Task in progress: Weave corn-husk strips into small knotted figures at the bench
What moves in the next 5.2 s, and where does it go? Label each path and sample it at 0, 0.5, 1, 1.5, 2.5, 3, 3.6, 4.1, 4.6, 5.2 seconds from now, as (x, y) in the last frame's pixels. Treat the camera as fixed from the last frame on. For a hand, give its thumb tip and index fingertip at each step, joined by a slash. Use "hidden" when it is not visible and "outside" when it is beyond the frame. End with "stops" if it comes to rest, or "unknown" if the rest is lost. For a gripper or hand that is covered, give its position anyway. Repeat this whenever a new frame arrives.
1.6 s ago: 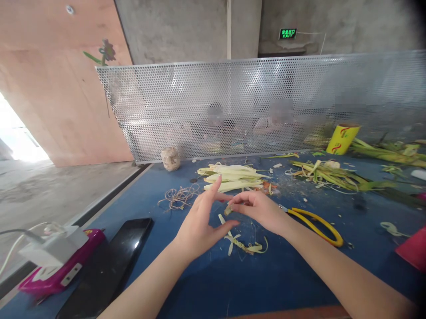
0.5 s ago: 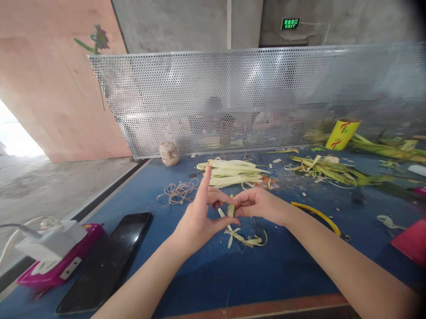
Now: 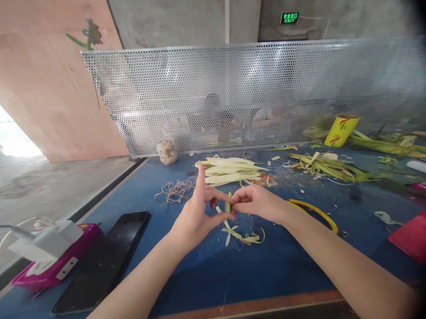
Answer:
woven corn-husk figure with curled tail: (240, 237) (240, 237) (240, 237) (240, 237) (230, 196) (226, 203) (224, 204) (225, 210) (228, 200) (227, 200)
small folded green husk piece: (228, 205) (227, 203) (228, 198) (221, 198) (218, 199) (222, 202) hidden hidden hidden hidden
left hand: (234, 216)/(202, 162) (229, 211)/(216, 174) (229, 206)/(193, 164) (219, 202)/(186, 169) (222, 204)/(184, 178) (222, 206)/(191, 175) (229, 208)/(190, 179) (234, 221)/(203, 188) (230, 206)/(208, 181) (229, 205)/(218, 184)
right hand: (231, 210)/(229, 212) (226, 209)/(229, 212) (227, 200)/(228, 205) (225, 205)/(226, 212) (226, 207)/(231, 202) (227, 208)/(227, 202) (226, 208)/(224, 186) (226, 216)/(219, 193) (228, 202)/(226, 183) (226, 204)/(225, 186)

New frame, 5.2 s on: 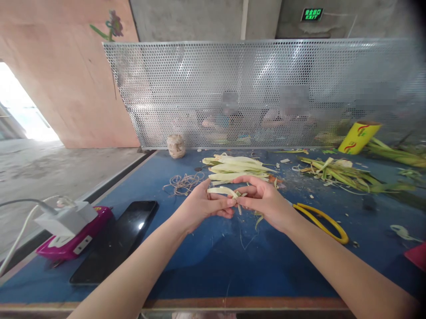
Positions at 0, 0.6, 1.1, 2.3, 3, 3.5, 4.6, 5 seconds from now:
woven corn-husk figure with curled tail: (236, 196) (233, 196) (252, 208) (250, 208) (240, 199) (240, 198) (234, 194) (235, 196)
left hand: (238, 201)/(226, 180) (233, 189)/(221, 166) (228, 201)/(254, 186) (230, 201)/(248, 184) (229, 199)/(223, 158) (240, 207)/(269, 199) (227, 197)/(222, 160) (228, 200)/(225, 162)
right hand: (234, 200)/(233, 183) (233, 198)/(235, 183) (236, 195)/(240, 182) (237, 198)/(238, 184) (235, 199)/(238, 183) (239, 201)/(238, 189) (233, 207)/(228, 191) (238, 202)/(230, 194)

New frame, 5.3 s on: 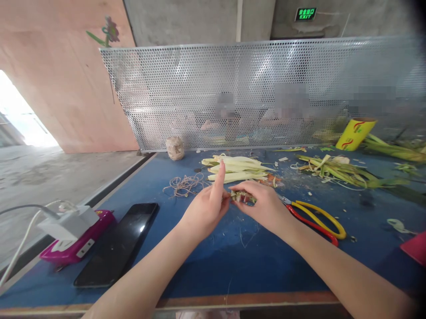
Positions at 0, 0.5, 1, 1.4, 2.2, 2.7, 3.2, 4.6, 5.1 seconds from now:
woven corn-husk figure with curled tail: (232, 195) (230, 183) (209, 166) (205, 164) (208, 164) (213, 162) (222, 170) (225, 173) (225, 172)
thin tan string: hidden hidden (204, 191) (206, 192) (219, 185) (222, 184) (217, 192) (220, 187) (220, 186)
left hand: (228, 199)/(226, 164) (217, 190)/(209, 151) (194, 176)/(175, 143) (193, 178)/(178, 147) (196, 177)/(175, 148) (201, 176)/(175, 150) (210, 180)/(185, 150) (216, 183)/(189, 152) (215, 183)/(189, 153)
right hand: (237, 201)/(230, 192) (235, 198)/(235, 167) (232, 198)/(223, 195) (217, 193)/(208, 191) (227, 183)/(223, 184) (229, 182)/(225, 175) (220, 194)/(218, 195) (222, 183)/(222, 183) (220, 186)/(217, 186)

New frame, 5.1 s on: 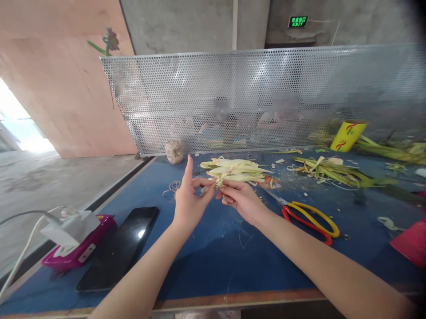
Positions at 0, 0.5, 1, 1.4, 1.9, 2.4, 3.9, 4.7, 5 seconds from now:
woven corn-husk figure with curled tail: (224, 175) (221, 174) (220, 168) (212, 163) (213, 164) (219, 167) (218, 166) (226, 169) (230, 182)
thin tan string: (219, 189) (218, 189) (217, 189) (216, 186) (217, 188) (220, 189) (216, 199) (273, 154) hidden
left hand: (214, 186)/(189, 158) (213, 185)/(189, 157) (216, 183)/(192, 162) (211, 178)/(188, 163) (211, 179)/(188, 162) (219, 184)/(203, 169) (219, 183)/(205, 168) (222, 187)/(200, 165) (217, 192)/(197, 158)
right hand: (219, 188)/(216, 189) (220, 185)/(215, 183) (218, 190)/(214, 183) (223, 190)/(222, 184) (221, 190)/(222, 191) (219, 194)/(223, 193) (215, 202)/(217, 204) (271, 160)/(271, 160) (221, 188)/(217, 189)

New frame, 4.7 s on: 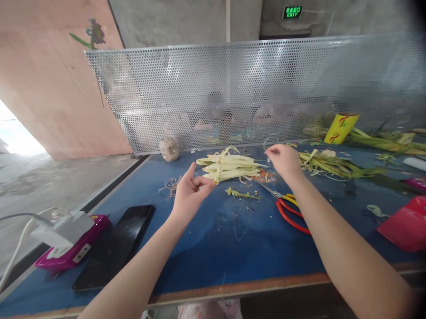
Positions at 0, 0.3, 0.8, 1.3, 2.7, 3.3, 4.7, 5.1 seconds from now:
woven corn-husk figure with curled tail: (220, 165) (223, 178) (221, 177) (217, 169) (217, 175) (217, 175) (211, 166) (215, 175)
thin tan string: (266, 149) hidden hidden hidden hidden hidden hidden (224, 182)
left hand: (216, 183)/(194, 162) (211, 189)/(189, 154) (210, 188)/(188, 156) (208, 184)/(180, 156) (207, 181)/(191, 155) (206, 181)/(189, 155) (208, 178)/(189, 160) (206, 184)/(194, 155)
right hand: (265, 154)/(265, 155) (216, 184)/(211, 185) (217, 180)/(216, 179) (219, 180)/(215, 179) (216, 184)/(216, 183) (216, 182)/(215, 181) (215, 184)/(207, 176) (233, 184)/(226, 182)

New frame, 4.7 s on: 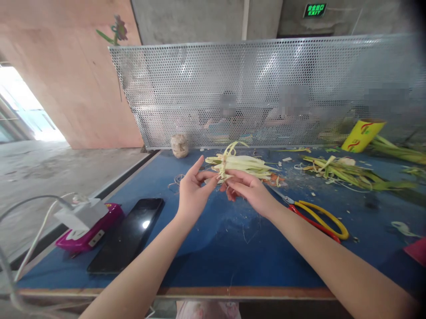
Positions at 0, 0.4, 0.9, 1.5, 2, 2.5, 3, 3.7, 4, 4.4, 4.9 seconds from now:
woven corn-husk figure with curled tail: (224, 164) (227, 173) (226, 177) (223, 180) (230, 174) (222, 164) (222, 162) (227, 164) (229, 165) (232, 168) (236, 166)
thin tan string: hidden (239, 181) hidden hidden (222, 188) (222, 185) (230, 178) (231, 180) (226, 184) (225, 187) (230, 182)
left hand: (220, 176)/(201, 156) (217, 181)/(208, 151) (226, 189)/(216, 157) (223, 187)/(205, 155) (223, 182)/(200, 157) (223, 178)/(209, 164) (229, 180)/(230, 173) (231, 182)/(234, 177) (230, 182)/(232, 175) (231, 184)/(233, 176) (230, 182)/(228, 167)
right hand: (227, 182)/(218, 174) (247, 184)/(241, 181) (232, 182)/(229, 182) (232, 186)/(230, 190) (225, 194)/(223, 193) (230, 188)/(226, 189) (235, 174)/(235, 176) (235, 174)/(236, 177) (236, 173)/(234, 178) (229, 180)/(226, 184) (231, 178)/(229, 182)

